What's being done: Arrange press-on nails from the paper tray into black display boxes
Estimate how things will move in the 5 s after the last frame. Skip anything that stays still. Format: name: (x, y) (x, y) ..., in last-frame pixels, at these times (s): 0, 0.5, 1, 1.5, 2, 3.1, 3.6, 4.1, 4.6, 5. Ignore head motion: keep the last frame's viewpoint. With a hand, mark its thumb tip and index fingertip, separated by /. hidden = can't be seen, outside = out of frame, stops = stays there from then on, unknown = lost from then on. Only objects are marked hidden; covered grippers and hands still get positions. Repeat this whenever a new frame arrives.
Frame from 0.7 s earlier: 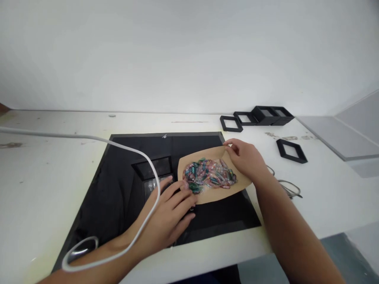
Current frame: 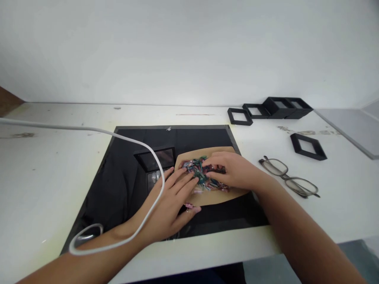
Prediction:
brown paper tray of press-on nails: (210, 176) (210, 176) (210, 176) (210, 176) (210, 176) (210, 176) (212, 169) (214, 154) stops
small glittery press-on nail: hidden hidden hidden hidden hidden (195, 209) (168, 192) (147, 179) (167, 193) (166, 198)
left hand: (197, 206)/(199, 183) (199, 210)/(201, 186) (195, 199)/(196, 203) (200, 210)/(203, 199) (202, 217)/(208, 196) (189, 214)/(193, 218) (180, 215)/(190, 229) (141, 178)/(142, 179) (161, 201)/(162, 206) (158, 205)/(161, 213)
right hand: (209, 173)/(202, 168) (210, 167)/(214, 169) (209, 167)/(212, 167) (213, 165)/(221, 167) (204, 172)/(201, 176) (197, 203)/(197, 205) (200, 195)/(213, 205) (200, 181)/(204, 183) (170, 200)/(168, 196) (167, 204)/(165, 204)

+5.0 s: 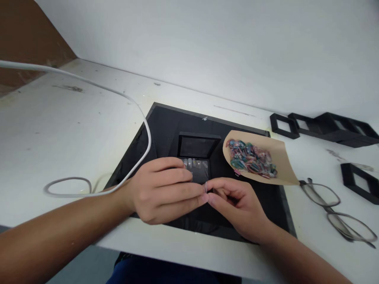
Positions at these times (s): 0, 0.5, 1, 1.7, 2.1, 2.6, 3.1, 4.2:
small glittery press-on nail: (205, 188) hidden hidden (194, 183) (196, 181) (195, 182) hidden hidden
left hand: (199, 193)/(200, 202) (204, 213)/(209, 190) (191, 176)/(198, 170) (191, 172)/(196, 166) (192, 173)/(196, 167) (192, 175)/(195, 168) (192, 174)/(194, 170) (197, 207)/(212, 213)
right hand: (205, 195)/(200, 193) (205, 194)/(209, 200) (206, 187)/(205, 191) (197, 191)/(193, 186) (199, 185)/(197, 177) (201, 187)/(194, 178) (201, 185)/(192, 180) (199, 186)/(193, 177)

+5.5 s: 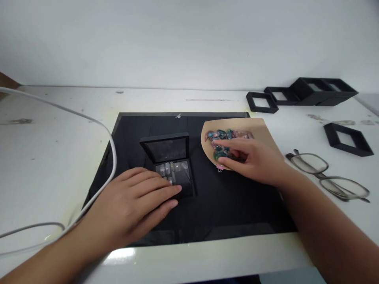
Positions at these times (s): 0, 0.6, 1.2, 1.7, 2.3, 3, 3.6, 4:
left hand: (172, 201)/(181, 190) (165, 214)/(178, 195) outside/(170, 214) (147, 259)/(168, 208) (151, 264)/(169, 210) (155, 253)/(171, 207) (162, 228)/(170, 209) (161, 230)/(168, 211)
right hand: (222, 158)/(215, 142) (226, 154)/(227, 155) (232, 158)/(224, 153) (231, 154)/(233, 155) (226, 158)/(222, 157) (227, 157)/(215, 158) (225, 166)/(216, 165) (221, 163)/(218, 172)

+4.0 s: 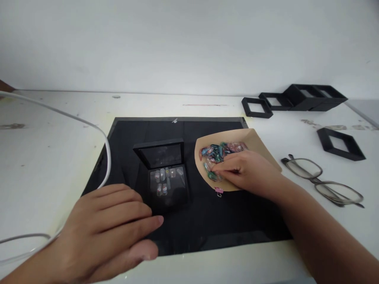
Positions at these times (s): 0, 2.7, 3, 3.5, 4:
brown paper tray of press-on nails: (232, 158) (227, 167) (226, 166) (223, 164) (220, 153)
left hand: (153, 241)/(162, 220) (151, 225)/(162, 219) (152, 228)/(161, 221) (148, 233)/(158, 230) (148, 231)/(140, 247)
right hand: (217, 169)/(215, 177) (223, 206)/(215, 195) (224, 197)/(219, 198) (219, 199)/(229, 201) (209, 173)/(222, 179)

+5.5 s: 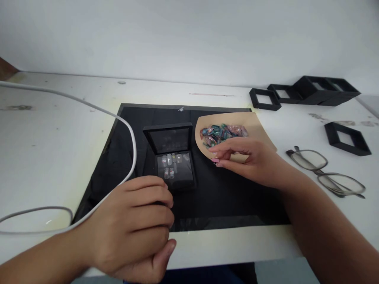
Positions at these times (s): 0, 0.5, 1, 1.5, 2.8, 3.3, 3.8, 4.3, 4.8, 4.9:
translucent gray press-on nail: hidden (216, 149) (218, 147) (219, 156) (180, 173) stops
left hand: (166, 234)/(165, 241) (170, 228)/(165, 239) (174, 231)/(169, 237) (176, 227)/(172, 232) (182, 230)/(173, 231) (173, 185)/(163, 193) (175, 189)/(173, 178) (171, 198)/(173, 181) (169, 193)/(169, 161) (169, 193)/(171, 162)
right hand: (220, 163)/(210, 153) (223, 151)/(210, 138) (225, 154)/(219, 143) (227, 156)/(229, 155) (186, 182)/(180, 178) (187, 193)/(182, 183) (279, 106)/(274, 123) (249, 130)/(248, 125) (253, 129)/(253, 131) (256, 124)/(255, 126)

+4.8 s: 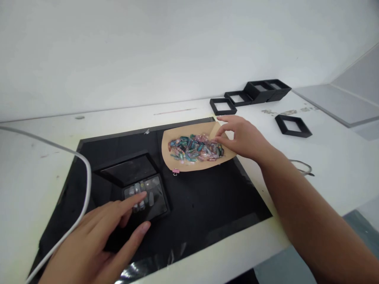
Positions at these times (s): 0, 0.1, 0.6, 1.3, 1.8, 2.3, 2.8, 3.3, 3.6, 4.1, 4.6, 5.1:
pale pinkish press-on nail: hidden (214, 139) (219, 139) (153, 245) (147, 250) (144, 271) (146, 257) (145, 250) (147, 250) (143, 244) hidden hidden
left hand: (142, 229)/(139, 193) (141, 230)/(139, 194) (147, 232)/(151, 209) (148, 258)/(155, 243) (138, 255)/(145, 246) (126, 271)/(140, 260) (140, 257)/(139, 259) (138, 255)/(143, 254) (141, 250)/(145, 250) (139, 247)/(141, 246) (155, 270)/(151, 252) (154, 261)/(153, 238)
right hand: (216, 138)/(217, 140) (215, 134)/(216, 135) (221, 131)/(215, 132) (166, 229)/(147, 244) (158, 244)/(146, 259) (165, 245)/(151, 267) (160, 244)/(146, 259) (157, 242)/(147, 253) (158, 246)/(147, 255) (153, 238)/(146, 248) (139, 264)/(145, 271) (146, 274)/(148, 258)

